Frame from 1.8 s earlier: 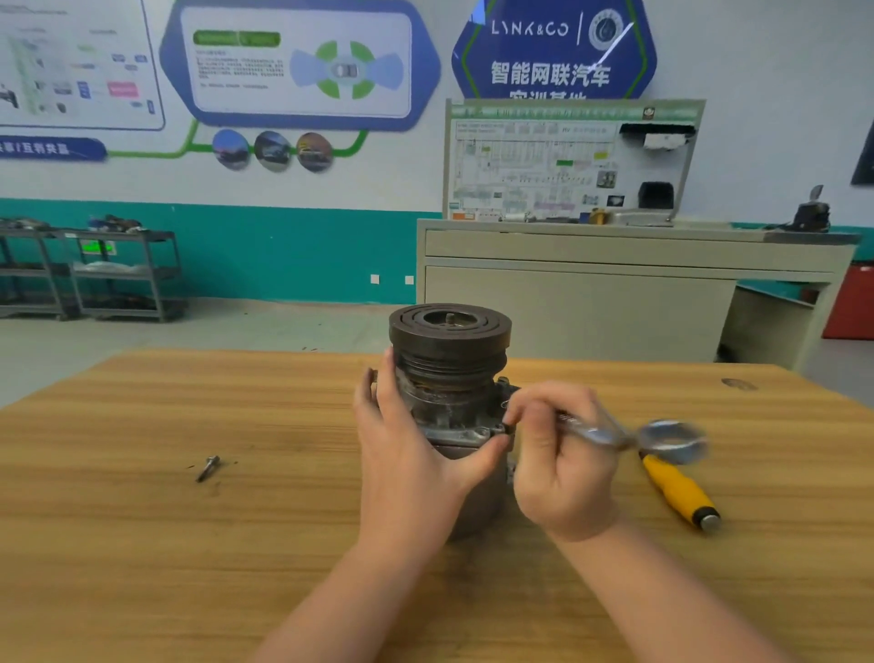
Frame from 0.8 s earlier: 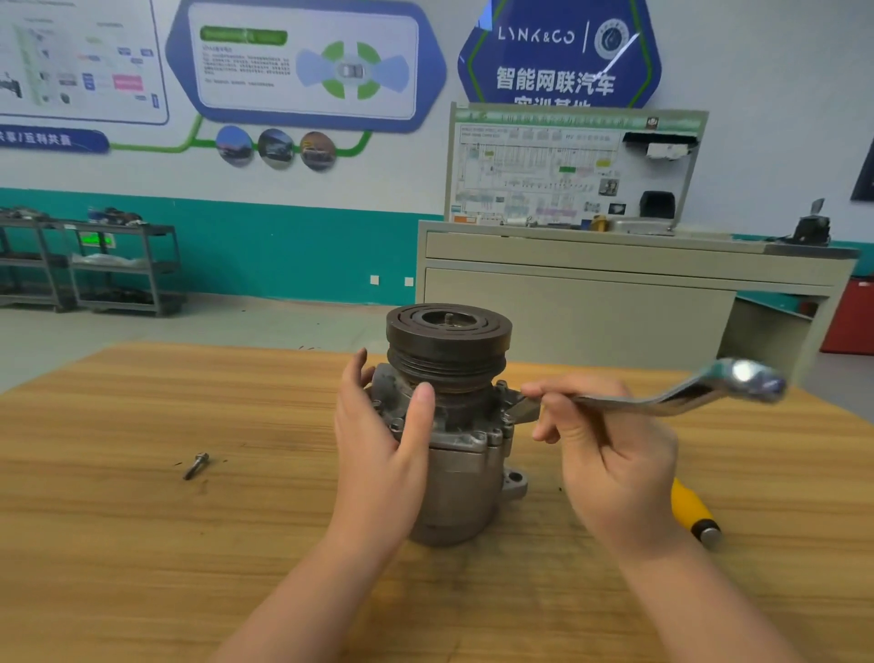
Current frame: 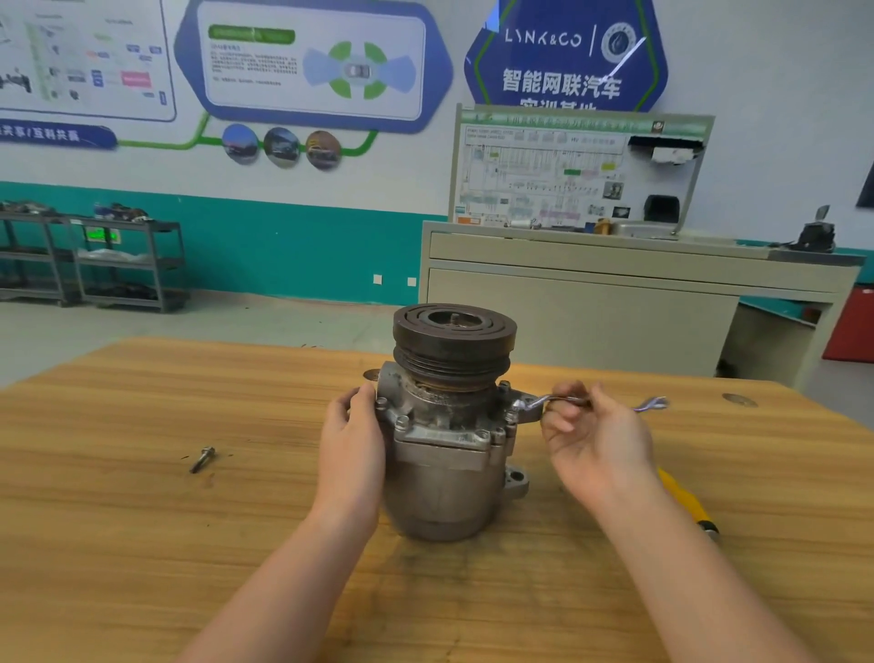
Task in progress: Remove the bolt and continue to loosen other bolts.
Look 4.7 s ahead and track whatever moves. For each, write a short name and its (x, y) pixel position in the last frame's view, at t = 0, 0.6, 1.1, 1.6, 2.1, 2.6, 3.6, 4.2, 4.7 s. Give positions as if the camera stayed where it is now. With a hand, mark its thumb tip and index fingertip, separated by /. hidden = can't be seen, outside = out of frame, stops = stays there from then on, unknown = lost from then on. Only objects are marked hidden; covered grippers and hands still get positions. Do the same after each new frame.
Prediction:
silver offset ring wrench: (590, 402) (629, 421) (656, 411) (647, 374) (635, 450) (616, 375) (661, 428) (646, 366) (654, 447)
left hand: (366, 384)/(376, 384) (369, 395)/(389, 393) (365, 398)/(386, 387) (348, 407)/(371, 394) (343, 403)/(367, 391) (354, 404)/(375, 396) (351, 395)/(373, 390) (359, 402)/(381, 395) (358, 401)/(382, 393)
right hand: (597, 386)/(579, 386) (559, 388)/(528, 392) (619, 380)/(576, 399) (605, 353)/(584, 362) (568, 393)/(541, 396) (619, 365)/(606, 360) (628, 391)/(603, 392) (613, 353)/(595, 357) (592, 394)/(579, 394)

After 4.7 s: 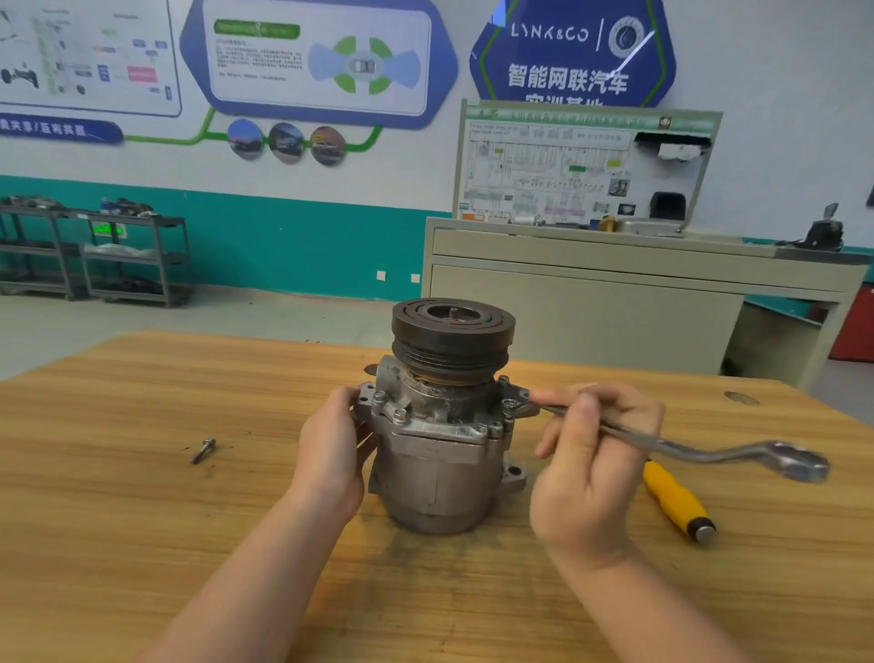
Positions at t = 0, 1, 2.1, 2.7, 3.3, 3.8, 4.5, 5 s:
silver offset ring wrench: (649, 442) (620, 438) (644, 455) (637, 391) (628, 470) (619, 395) (579, 488) (612, 388)
right hand: (588, 389)/(575, 388) (565, 392)/(540, 387) (549, 373)/(571, 433) (557, 356)/(583, 387) (540, 381)/(564, 445) (564, 359)/(588, 387) (521, 391)/(553, 445) (577, 342)/(575, 373)

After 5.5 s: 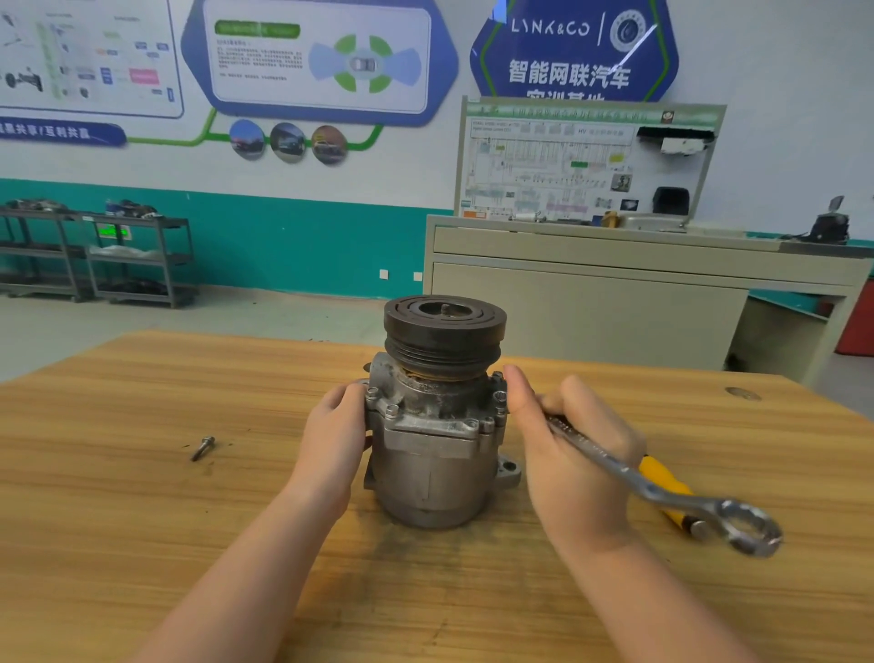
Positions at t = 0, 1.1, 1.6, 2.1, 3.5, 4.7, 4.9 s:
silver offset ring wrench: (608, 462) (647, 415) (557, 501) (615, 404) (646, 401) (510, 417) (519, 441)
right hand: (509, 374)/(537, 436) (558, 354)/(554, 411) (507, 383)/(528, 448) (567, 350)/(579, 372) (567, 346)/(575, 397) (486, 365)/(487, 408) (490, 373)/(491, 415)

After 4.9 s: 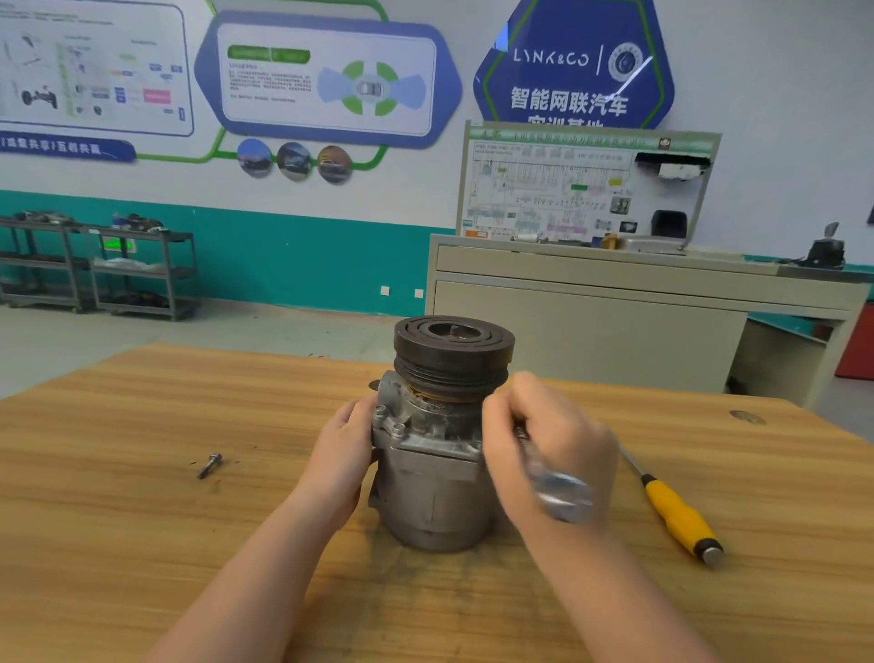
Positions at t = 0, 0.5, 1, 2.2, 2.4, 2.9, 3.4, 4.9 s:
silver offset ring wrench: (537, 465) (615, 418) (656, 426) (650, 436) (604, 477) (639, 410) (553, 480) (499, 487)
right hand: (507, 395)/(509, 438) (551, 382)/(577, 402) (550, 377)/(577, 423) (547, 386)/(574, 433) (526, 407)/(560, 444) (568, 376)/(607, 406) (518, 400)/(535, 448) (500, 419)/(505, 454)

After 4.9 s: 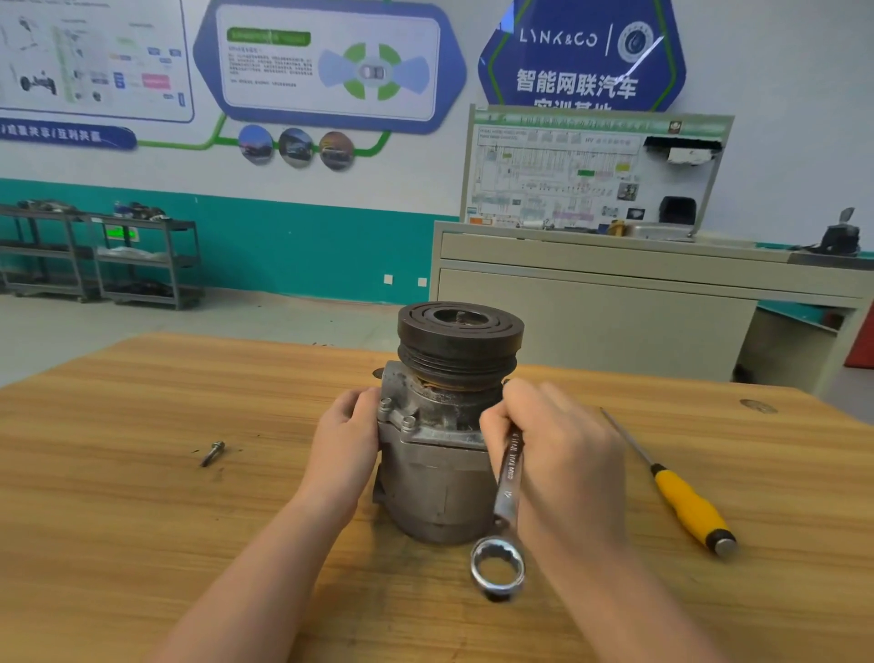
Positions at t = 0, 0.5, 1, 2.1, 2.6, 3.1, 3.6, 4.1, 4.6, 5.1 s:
silver offset ring wrench: (509, 478) (666, 408) (665, 432) (682, 458) (671, 460) (687, 446) (552, 486) (623, 399) (689, 391) (525, 476)
right hand: (510, 408)/(516, 444) (589, 364)/(627, 387) (556, 377)/(581, 420) (563, 383)/(599, 432) (543, 410)/(580, 445) (565, 382)/(598, 420) (524, 405)/(536, 448) (560, 366)/(589, 381) (584, 358)/(599, 400) (511, 410)/(528, 439)

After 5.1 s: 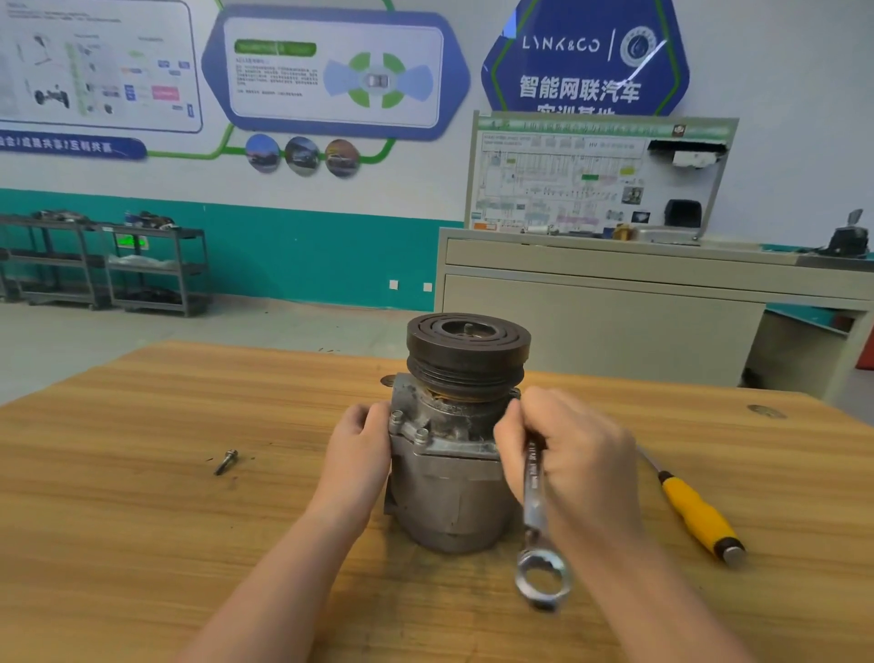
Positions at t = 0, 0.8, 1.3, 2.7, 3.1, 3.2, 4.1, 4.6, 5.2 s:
silver offset ring wrench: (533, 485) (686, 411) (673, 413) (687, 413) (676, 472) (591, 513) (609, 459) (610, 457) (579, 451)
right hand: (519, 420)/(535, 449) (576, 380)/(595, 416) (563, 381)/(609, 413) (598, 378)/(640, 406) (566, 390)/(586, 442) (536, 400)/(558, 457) (513, 421)/(562, 418) (522, 426)/(565, 416) (515, 427)/(568, 411)

